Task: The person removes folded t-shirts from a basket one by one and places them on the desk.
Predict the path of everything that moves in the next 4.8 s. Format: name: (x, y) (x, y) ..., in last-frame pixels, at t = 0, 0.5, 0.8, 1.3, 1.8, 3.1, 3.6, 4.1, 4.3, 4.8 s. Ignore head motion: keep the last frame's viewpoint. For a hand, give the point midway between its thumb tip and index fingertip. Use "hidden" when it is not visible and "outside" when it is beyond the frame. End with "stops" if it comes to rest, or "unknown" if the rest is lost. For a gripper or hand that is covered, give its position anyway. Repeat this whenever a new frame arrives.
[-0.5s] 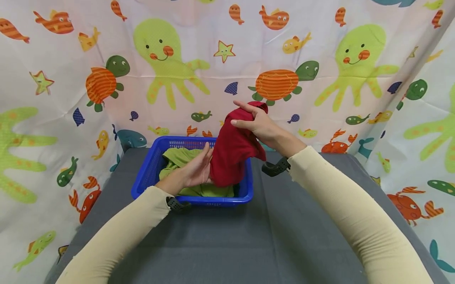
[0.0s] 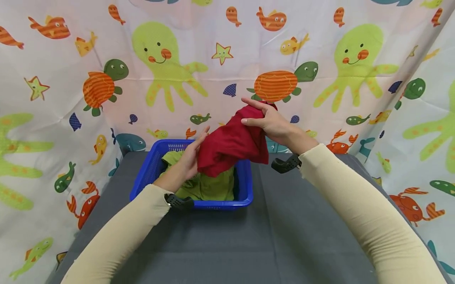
red folded t-shirt: (234, 142) (238, 139) (246, 138) (259, 144) (270, 146) (285, 152) (290, 159) (294, 166) stops
left hand: (210, 130) (213, 126) (222, 123) (236, 124) (250, 129) (268, 143) (275, 150) (280, 151) (280, 150) (276, 158)
right hand: (244, 108) (257, 116) (267, 117) (280, 122) (289, 125) (303, 136) (306, 142) (314, 142) (314, 142) (318, 153)

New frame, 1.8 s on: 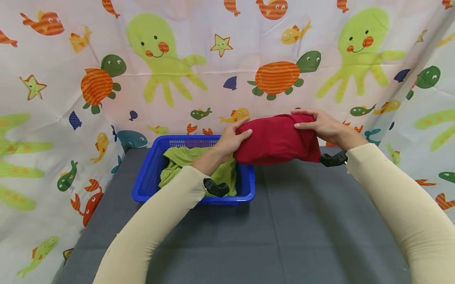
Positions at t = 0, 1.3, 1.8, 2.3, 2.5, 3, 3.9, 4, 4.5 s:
red folded t-shirt: (276, 140) (291, 146) (296, 153) (301, 160) (300, 161) (299, 163) (295, 163) stops
left hand: (252, 124) (271, 138) (279, 144) (284, 146) (284, 145) (280, 153) (260, 144) (257, 145) (238, 151)
right hand: (293, 119) (307, 129) (310, 136) (318, 135) (319, 135) (323, 146) (298, 137) (292, 137) (269, 142)

